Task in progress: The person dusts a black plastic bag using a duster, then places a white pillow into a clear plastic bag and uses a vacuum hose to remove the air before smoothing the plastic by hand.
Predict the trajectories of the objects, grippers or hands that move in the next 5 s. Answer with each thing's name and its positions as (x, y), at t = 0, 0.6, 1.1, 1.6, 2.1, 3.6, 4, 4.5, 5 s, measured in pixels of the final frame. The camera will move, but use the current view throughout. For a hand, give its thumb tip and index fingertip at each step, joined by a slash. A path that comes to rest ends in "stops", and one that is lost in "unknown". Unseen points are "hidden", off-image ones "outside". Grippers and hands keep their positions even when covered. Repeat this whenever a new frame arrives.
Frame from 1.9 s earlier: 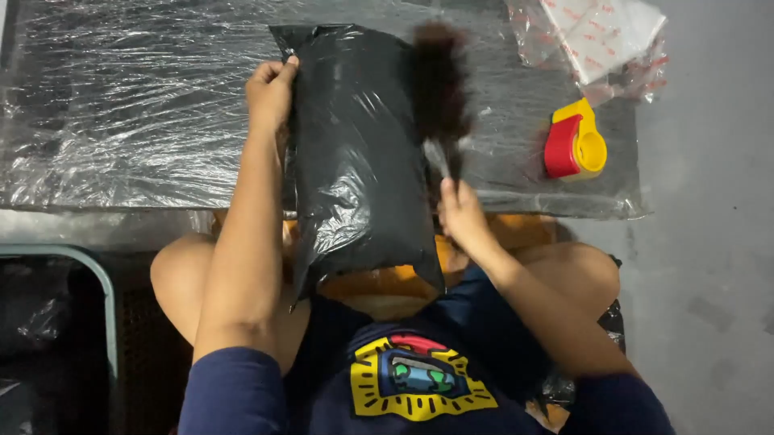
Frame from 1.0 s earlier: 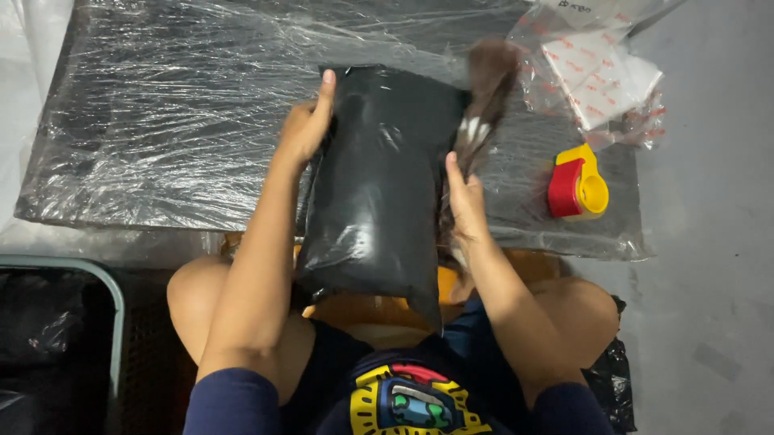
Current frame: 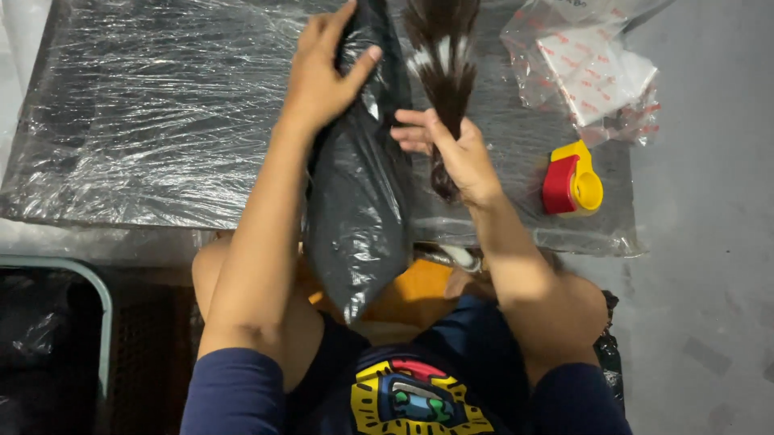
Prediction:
black plastic-wrapped package: (360, 157) (327, 155) (318, 157) (306, 153) (310, 160) (330, 158) (331, 162) (320, 165) (318, 164)
brown feather duster: (443, 66) (426, 108) (390, 117) (351, 165) (378, 105) (347, 177) (426, 98) (428, 122) (407, 170)
left hand: (375, 53)/(351, 4) (290, 34)/(273, 28) (267, 24)/(256, 22) (237, 30)/(235, 43) (243, 32)/(240, 52) (276, 32)/(274, 34) (283, 33)/(271, 54) (262, 40)/(257, 61) (251, 41)/(249, 63)
right hand: (431, 114)/(412, 115) (437, 181)/(442, 189) (418, 173)/(430, 196) (416, 201)/(431, 210) (416, 160)/(424, 189) (429, 184)/(434, 183) (439, 151)/(447, 159) (437, 184)/(433, 201) (405, 235)/(400, 235)

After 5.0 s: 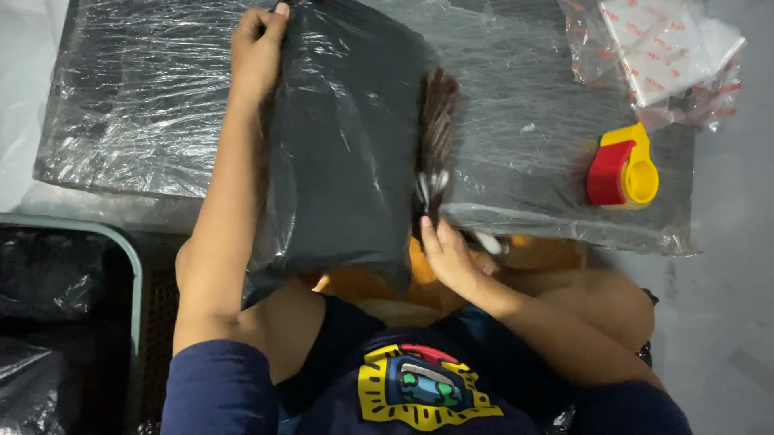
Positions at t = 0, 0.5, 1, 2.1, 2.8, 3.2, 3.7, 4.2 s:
black plastic-wrapped package: (342, 145) (341, 144) (343, 143) (339, 145) (379, 155) (384, 160) (377, 159) hidden
brown feather duster: (434, 157) (439, 118) (359, 162) (381, 159) (480, 80) (620, 76) (652, 171) (639, 146)
left hand: (280, 12)/(278, 36) (279, 12)/(275, 38) (286, 13)/(283, 40) (271, 14)/(270, 42) (332, 10)/(313, 20) (326, 8)/(304, 30) (315, 16)/(298, 36) unknown
right hand: (427, 225)/(422, 225) (458, 192)/(465, 197) (431, 181)/(441, 181) (428, 228)/(445, 237) (499, 150)/(502, 159) (627, 138)/(626, 146) (651, 200)/(681, 213) (530, 153)/(526, 136)

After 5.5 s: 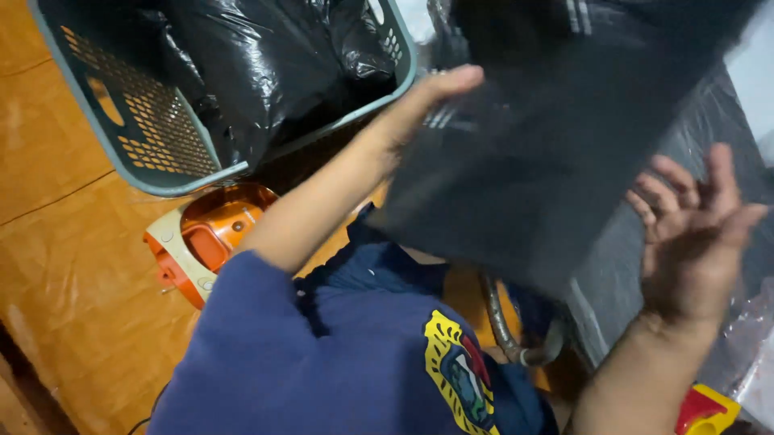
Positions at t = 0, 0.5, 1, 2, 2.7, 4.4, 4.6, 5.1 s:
black plastic-wrapped package: (562, 127) (309, 99) (168, 83) (164, 129) hidden hidden hidden hidden
white pillow in clear plastic bag: hidden hidden hidden hidden outside hidden hidden (745, 217)
right hand: (755, 217)/(716, 142) (692, 242)/(643, 222) (654, 261)/(615, 247) (593, 258)/(603, 254) (588, 262)/(603, 257) (597, 264)/(613, 262) (598, 262)/(605, 266) outside/(719, 297)

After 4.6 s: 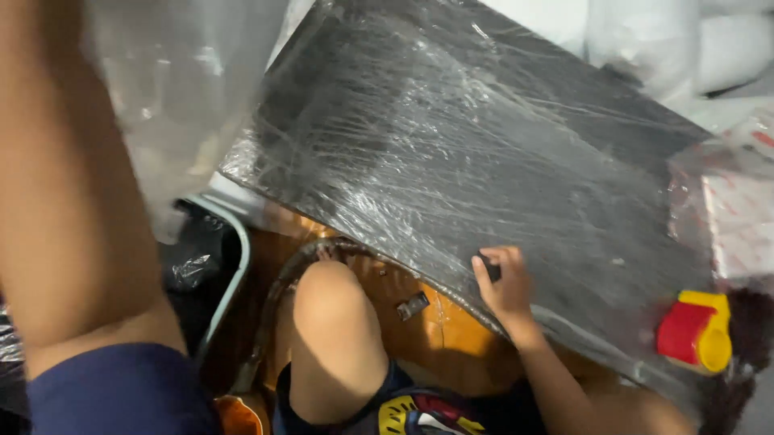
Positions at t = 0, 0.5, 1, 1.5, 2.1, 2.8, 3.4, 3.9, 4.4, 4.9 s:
brown feather duster: (740, 362) (740, 362) (740, 362) (740, 362) (730, 339) outside (524, 252) (597, 232) (472, 280) (631, 234)
white pillow in clear plastic bag: hidden (526, 171) (526, 188) (532, 194) (518, 195) (501, 203) (508, 194) (496, 188) (503, 179) (496, 171)
right hand: (474, 260)/(484, 255) (622, 247)/(567, 226) (608, 250)/(581, 241) (570, 312)/(583, 272) (693, 358)/(710, 380) (749, 329)/outside (584, 295)/(569, 270) (570, 295)/(570, 271) (540, 306)/(530, 277) (561, 257)/(555, 266)

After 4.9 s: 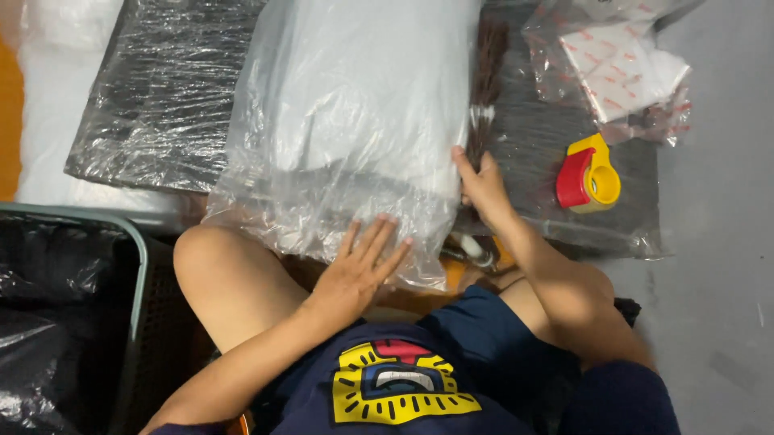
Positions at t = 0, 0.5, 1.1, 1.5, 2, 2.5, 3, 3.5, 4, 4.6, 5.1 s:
brown feather duster: (486, 97) (340, 151) (493, 60) (380, 106) (510, 47) (317, 226) (412, 78) (528, 21) (486, 14) (342, 186) (403, 81)
white pillow in clear plastic bag: (363, 91) (344, 74) (333, 76) (318, 66) (318, 57) (299, 73) (302, 76) (312, 69) (313, 76) (306, 86) (309, 97)
left hand: (394, 286)/(408, 237) (372, 236)/(326, 180) (302, 208)/(306, 171) (153, 143)/(160, 123) (263, 105)/(201, 82) (217, 70)/(165, 70) (256, 92)/(207, 88) (276, 96)/(228, 92) (269, 89)/(228, 91) (183, 100)/(168, 100) (225, 111)/(194, 97)
right hand: (456, 151)/(462, 165) (414, 203)/(407, 184) (498, 120)/(493, 132) (468, 139)/(467, 120) (507, 111)/(516, 108) (419, 224)/(402, 213) (461, 156)/(465, 156) (520, 79)/(521, 80) (497, 73)/(494, 71) (428, 201)/(425, 201) (414, 163)/(406, 162)

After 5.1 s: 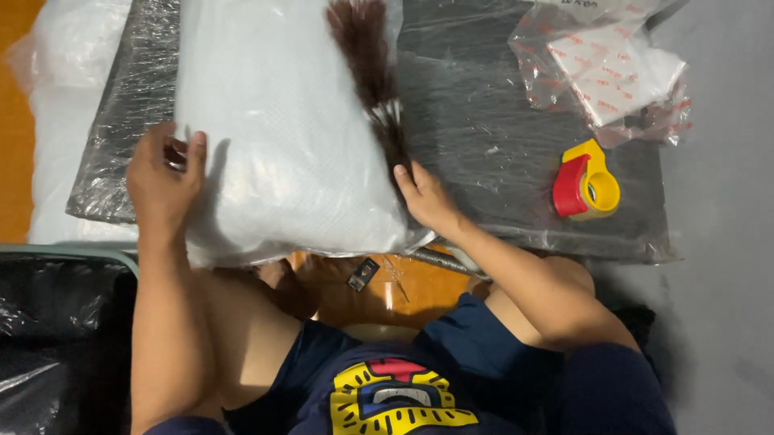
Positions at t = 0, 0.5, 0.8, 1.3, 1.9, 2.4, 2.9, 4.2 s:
brown feather duster: (377, 91) (278, 204) (450, 46) (472, 57) (450, 60) (455, 47) (487, 47) (328, 109)
white pillow in clear plastic bag: (288, 115) (283, 137) (268, 145) (252, 123) (223, 97) (214, 99) (221, 103) (216, 112)
left hand: (203, 138)/(172, 127) (162, 144)/(127, 132) (250, 179)/(204, 141) (290, 248)/(297, 202) (174, 189)/(156, 162) (353, 183)/(367, 212) (353, 218)/(353, 225) (305, 178)/(293, 197)
right hand: (399, 172)/(393, 170) (383, 207)/(382, 203) (459, 119)/(465, 127) (483, 118)/(485, 130) (468, 132)/(470, 144) (462, 123)/(464, 133) (491, 115)/(489, 124) (375, 193)/(379, 196)

